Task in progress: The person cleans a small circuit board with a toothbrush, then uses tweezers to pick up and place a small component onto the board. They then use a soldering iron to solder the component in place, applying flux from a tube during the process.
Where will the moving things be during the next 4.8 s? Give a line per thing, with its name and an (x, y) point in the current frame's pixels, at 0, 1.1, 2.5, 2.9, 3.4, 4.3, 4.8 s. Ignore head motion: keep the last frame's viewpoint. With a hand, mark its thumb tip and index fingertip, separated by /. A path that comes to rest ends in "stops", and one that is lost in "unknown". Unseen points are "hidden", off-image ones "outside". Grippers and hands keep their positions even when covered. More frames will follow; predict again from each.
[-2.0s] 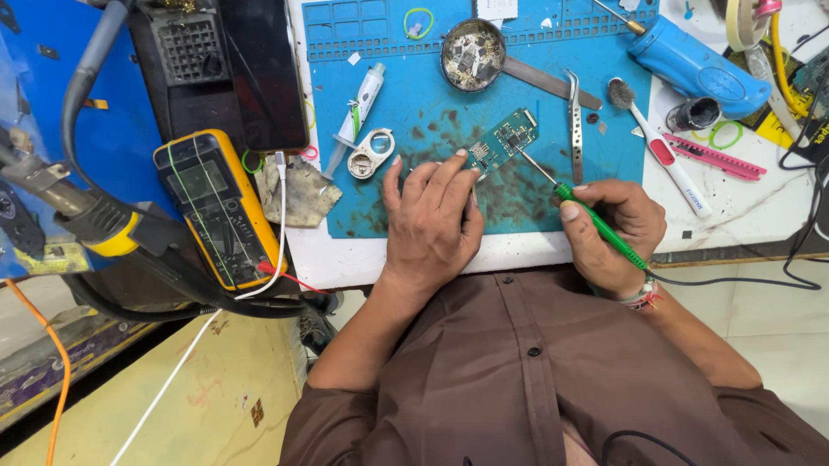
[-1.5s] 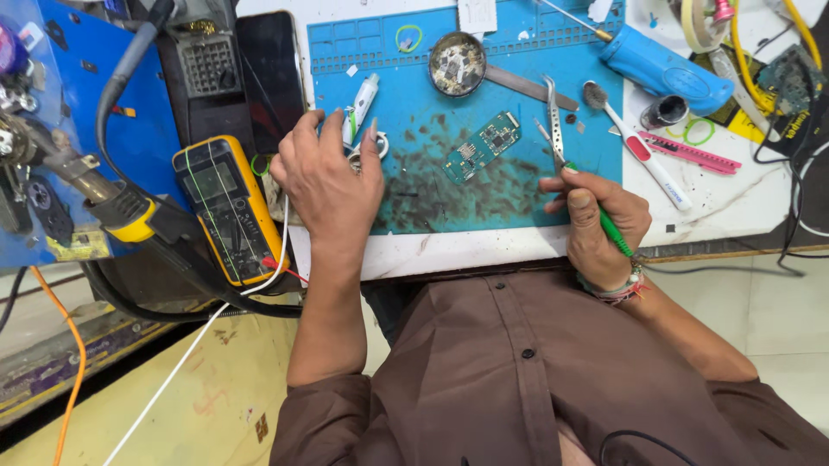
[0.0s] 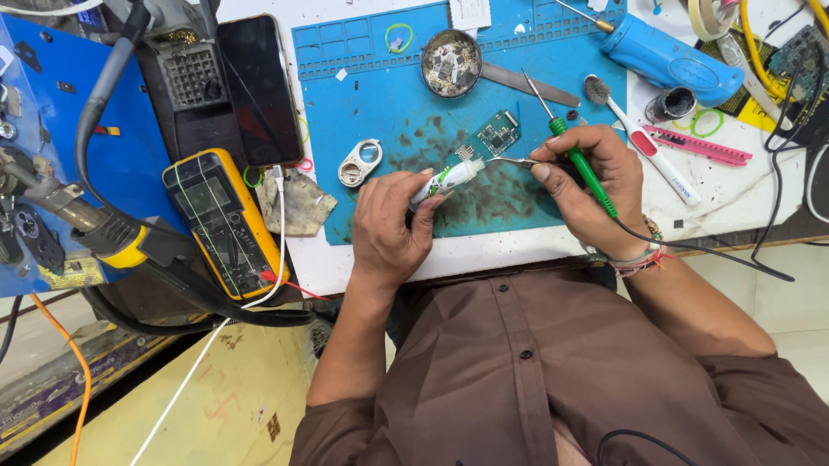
green soldering iron: (571, 149) (582, 156) (532, 226) stops
curved metal tweezers: (534, 162) (536, 159) (442, 197) stops
white flux syringe tube: (443, 183) (387, 124) stops
left hand: (442, 195)/(425, 174) (423, 175)/(386, 144) (455, 188)/(446, 183) stops
right hand: (539, 168)/(557, 145) (546, 167)/(562, 151) (516, 222)/(528, 211) stops

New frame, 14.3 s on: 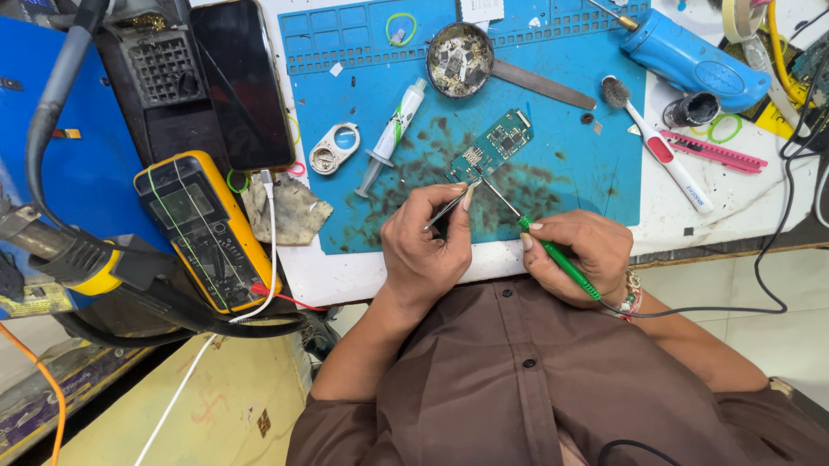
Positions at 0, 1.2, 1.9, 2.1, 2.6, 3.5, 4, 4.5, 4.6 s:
right hand: (526, 238)/(540, 227) (526, 239)/(539, 230) (525, 239)/(538, 230) (525, 239)/(538, 230) (524, 240)/(537, 231) (521, 243)/(532, 235) stops

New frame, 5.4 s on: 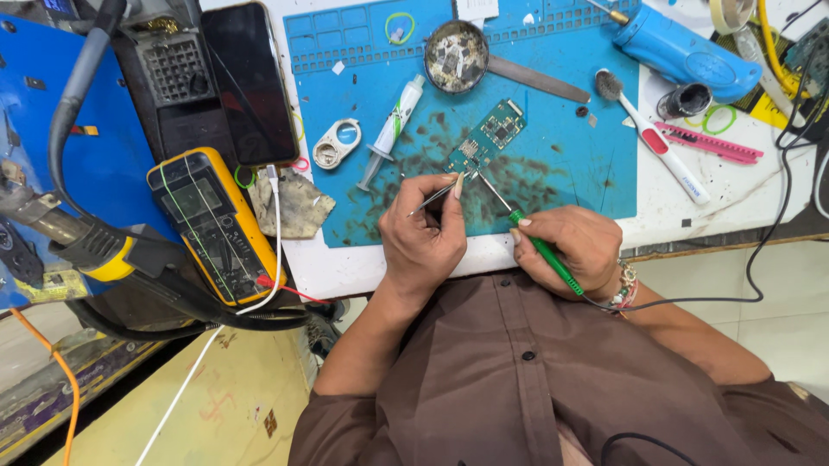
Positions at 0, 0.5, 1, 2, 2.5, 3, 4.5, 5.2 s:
green soldering iron: (531, 234) (531, 232) (532, 231) (528, 234) (528, 236) (530, 232) (562, 234) (564, 225)
small green circuit board: (487, 138) (487, 138) (487, 138) (487, 138) (487, 138) (487, 138) (487, 138) (479, 153)
curved metal tweezers: (434, 198) (434, 200) (436, 197) (435, 200) (436, 201) (436, 199) (392, 90) (392, 90)
left hand: (455, 190)/(445, 180) (454, 189)/(446, 178) (454, 188)/(445, 179) (456, 190)/(445, 186) (456, 192)/(445, 187) (457, 191)/(445, 185) (484, 236)/(470, 200) (496, 201)/(482, 148)
right hand: (516, 233)/(526, 224) (513, 234)/(524, 223) (516, 231)/(528, 221) (512, 235)/(524, 225) (512, 237)/(524, 227) (514, 233)/(524, 224) (552, 235)/(565, 218) (551, 217)/(564, 209)

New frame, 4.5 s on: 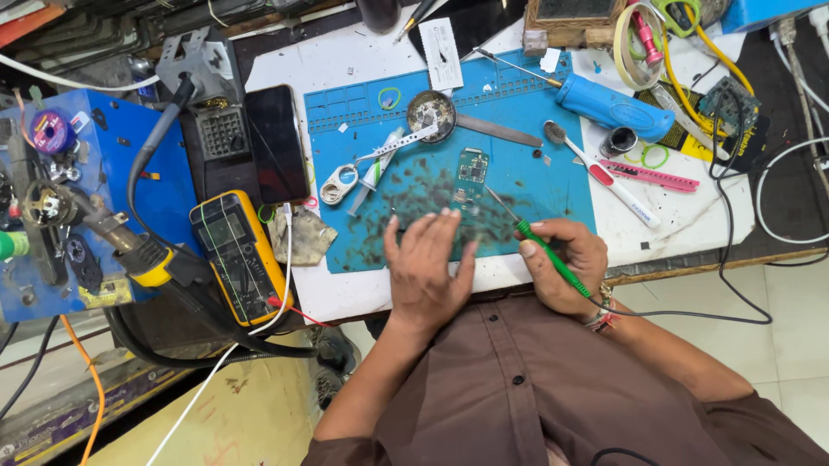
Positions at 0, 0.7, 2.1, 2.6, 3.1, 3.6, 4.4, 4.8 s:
left hand: (469, 246)/(454, 212) (480, 217)/(464, 172) (479, 213)/(469, 189) stops
right hand: (529, 244)/(538, 227) (528, 230)/(539, 221) stops

